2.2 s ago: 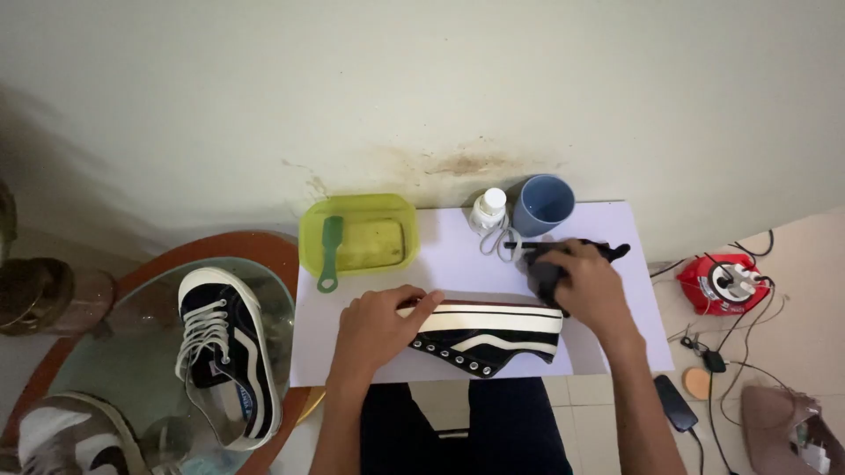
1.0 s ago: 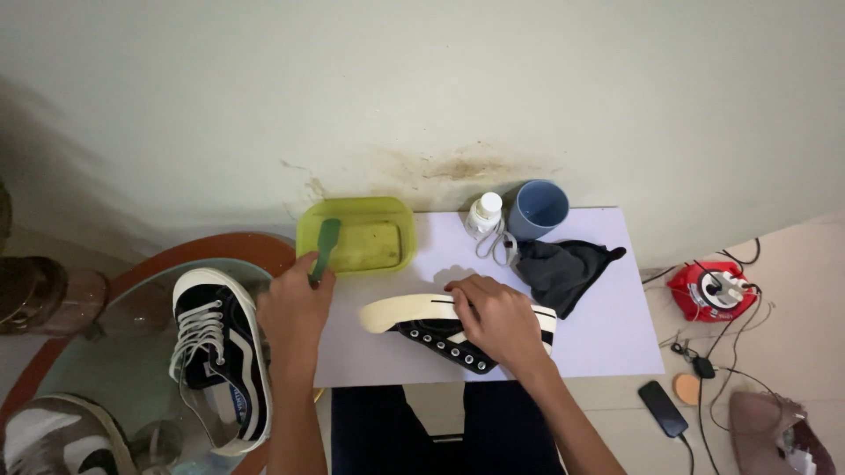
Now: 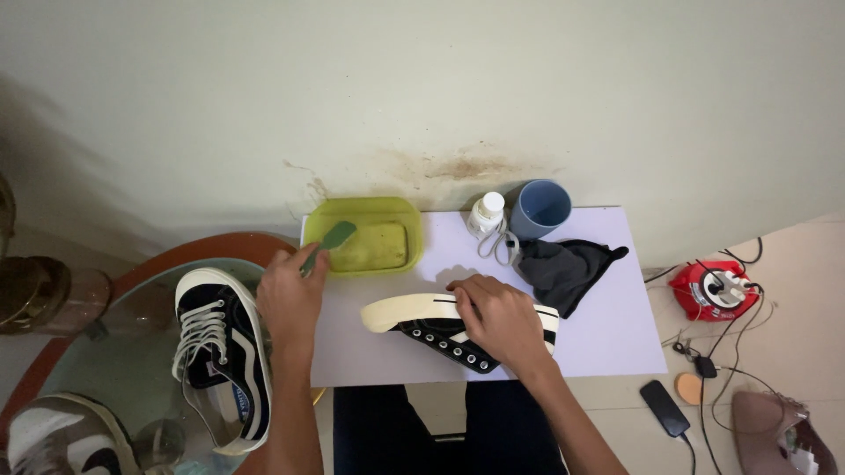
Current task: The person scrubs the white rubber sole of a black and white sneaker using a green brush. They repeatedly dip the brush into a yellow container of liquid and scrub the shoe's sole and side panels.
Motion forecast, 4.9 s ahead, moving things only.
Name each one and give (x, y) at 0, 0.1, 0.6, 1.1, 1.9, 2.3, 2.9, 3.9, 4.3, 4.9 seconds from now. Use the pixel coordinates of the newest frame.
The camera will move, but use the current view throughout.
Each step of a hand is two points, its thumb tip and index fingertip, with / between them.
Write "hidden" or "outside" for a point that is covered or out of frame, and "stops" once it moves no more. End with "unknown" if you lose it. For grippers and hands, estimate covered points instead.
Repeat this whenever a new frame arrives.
green scrub brush: (326, 245) (341, 252) (338, 253) (351, 317) (386, 303) (344, 308) (340, 311) (401, 327) (370, 329) (416, 355)
left hand: (321, 257)/(317, 250) (338, 262)/(334, 255) (331, 260)/(330, 249) (338, 325)/(346, 314) (379, 295)/(360, 311) (335, 295)/(319, 320) (331, 299)/(314, 328) (394, 316)/(374, 335) (366, 321)/(346, 325) (410, 330)/(389, 344)
right hand: (455, 290)/(454, 297) (456, 291)/(455, 298) (455, 290)/(456, 296) (460, 288)/(452, 292) (460, 289)/(460, 290) (459, 292)/(460, 297) (461, 290)/(462, 294) (458, 295)/(470, 317) (466, 306)/(479, 330) (465, 309)/(478, 331)

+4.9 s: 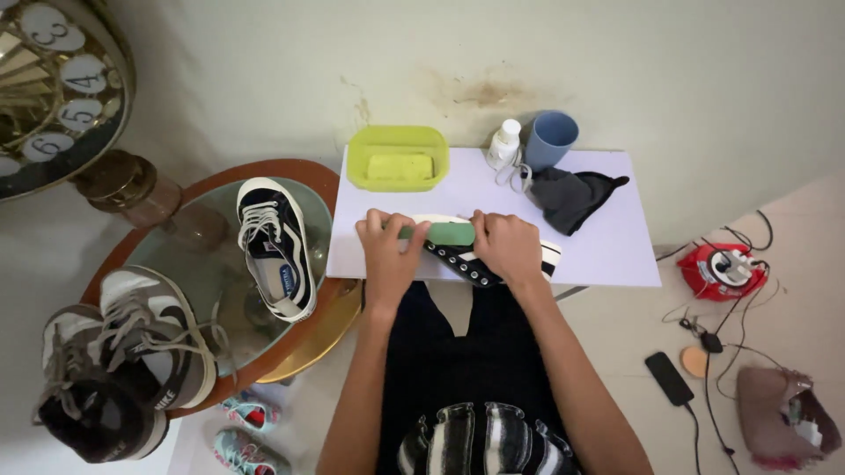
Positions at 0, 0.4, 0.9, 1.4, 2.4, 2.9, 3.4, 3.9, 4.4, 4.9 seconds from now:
green scrub brush: (434, 234) (416, 230) (428, 248) (435, 253) (419, 259) (411, 252) (413, 262) (403, 230) (425, 235) (407, 223)
black and white sneaker without laces: (477, 249) (470, 249) (470, 251) (470, 255) (472, 261) (468, 262) (469, 254) (454, 238) (466, 223) (468, 221)
left hand: (430, 222)/(413, 237) (411, 220)/(402, 241) (420, 238)/(407, 251) (431, 256)/(424, 275) (410, 276)/(412, 266) (402, 262)/(406, 262) (405, 271)/(410, 274) (393, 234)/(398, 237) (418, 246)/(420, 247) (400, 231)/(405, 236)
right hand: (476, 215)/(487, 240) (472, 217)/(482, 240) (473, 222)/(481, 246) (472, 226)/(483, 250) (474, 231)/(484, 247) (458, 247)/(461, 233) (456, 241)/(453, 231) (446, 223)/(444, 210) (458, 212)/(458, 200) (460, 209)/(459, 196)

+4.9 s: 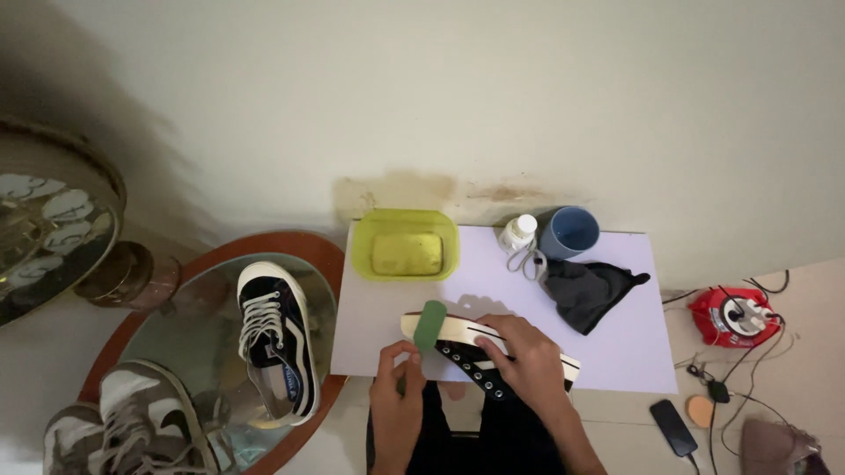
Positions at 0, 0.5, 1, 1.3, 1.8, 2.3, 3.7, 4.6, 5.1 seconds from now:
green scrub brush: (422, 343) (428, 354) (431, 349) (432, 355) (455, 358) (437, 363) (441, 337) (431, 361) (439, 358)
left hand: (414, 355)/(420, 356) (422, 364)/(426, 366) (420, 364)/(422, 357) (428, 372)/(433, 373) (445, 374)/(449, 365) (431, 375)/(433, 377) (440, 349)/(442, 345) (419, 369)/(425, 366) (430, 369)/(424, 352)
right hand: (481, 339)/(480, 321) (480, 342)/(476, 320) (468, 353)/(470, 321) (469, 356)/(476, 325) (478, 349)/(478, 321) (467, 353)/(478, 323) stops

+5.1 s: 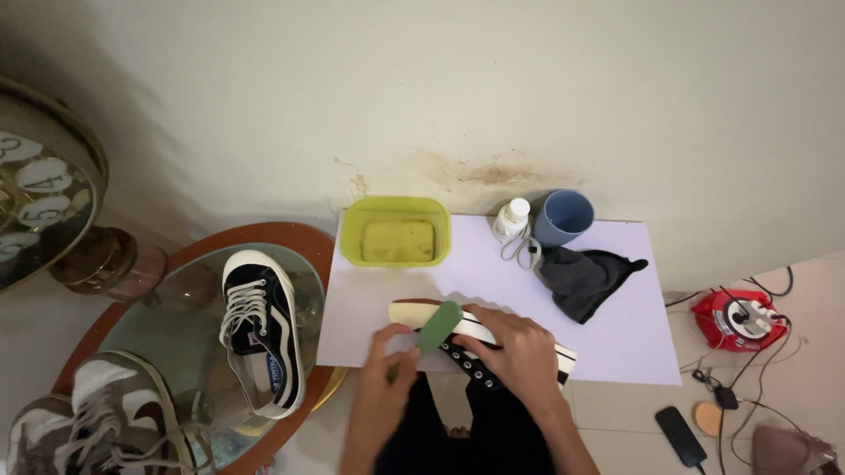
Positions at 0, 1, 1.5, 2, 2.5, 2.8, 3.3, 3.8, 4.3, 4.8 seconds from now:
green scrub brush: (426, 340) (384, 326) (444, 325) (403, 325) (418, 314) (405, 317) (400, 316) (443, 328) (383, 331) (445, 332)
left hand: (417, 350)/(411, 334) (379, 322)/(364, 324) (442, 316)/(425, 318) (398, 318)/(386, 318) (412, 305)/(399, 312) (399, 312)/(389, 315) (396, 312)/(383, 313) (439, 323)/(428, 323) (374, 327)/(370, 327) (441, 326)/(430, 323)
right hand: (456, 338)/(470, 308) (460, 344)/(462, 312) (460, 347)/(465, 315) (458, 355)/(456, 315) (464, 347)/(475, 266) (461, 344)/(461, 301) (463, 343)/(461, 291) (462, 344)/(460, 308) (457, 347)/(457, 313) (456, 349)/(459, 314)

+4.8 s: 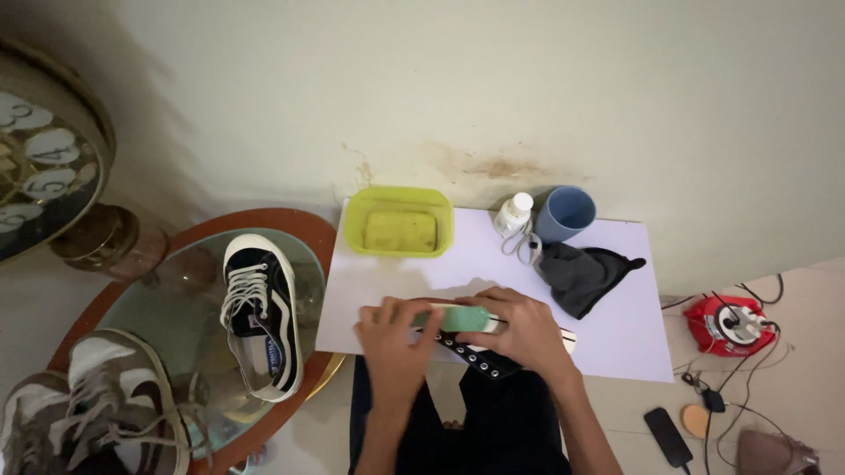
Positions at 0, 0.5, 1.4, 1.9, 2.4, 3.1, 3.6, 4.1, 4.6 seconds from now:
green scrub brush: (446, 319) (382, 316) (385, 300) (426, 303) (445, 310) (385, 303) (468, 313) (378, 299) (391, 297)
left hand: (442, 312)/(432, 310) (374, 310)/(376, 308) (381, 291)/(374, 297) (423, 296)/(412, 301) (443, 304)/(429, 303) (379, 292)/(378, 299) (468, 305)/(451, 305) (374, 290)/(370, 296) (388, 286)/(382, 296)
right hand: (456, 337)/(460, 303) (456, 337)/(458, 304) (458, 335)/(461, 300) (459, 333)/(462, 299) (461, 334)/(461, 296) (462, 327)/(463, 294) (457, 332)/(458, 295) (467, 321)/(465, 287) (463, 325)/(463, 292)

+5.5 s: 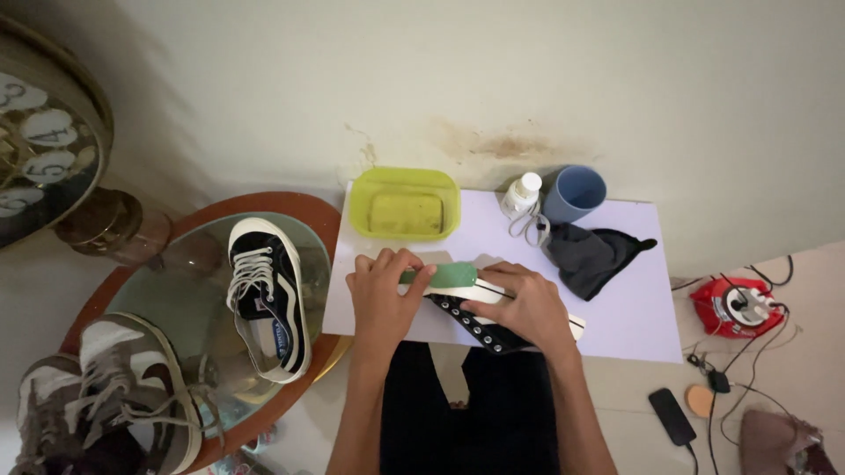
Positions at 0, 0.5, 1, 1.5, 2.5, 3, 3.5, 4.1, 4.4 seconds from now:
green scrub brush: (437, 276) (453, 288) (416, 292) (441, 296) (407, 293) (364, 280) (377, 223) (369, 206) (385, 201)
left hand: (437, 269)/(420, 277) (452, 283)/(431, 288) (416, 285)/(398, 295) (440, 287)/(421, 299) (407, 283)/(390, 295) (356, 274)/(348, 289) (369, 253)/(362, 225) (365, 225)/(364, 214) (380, 217)/(382, 202)

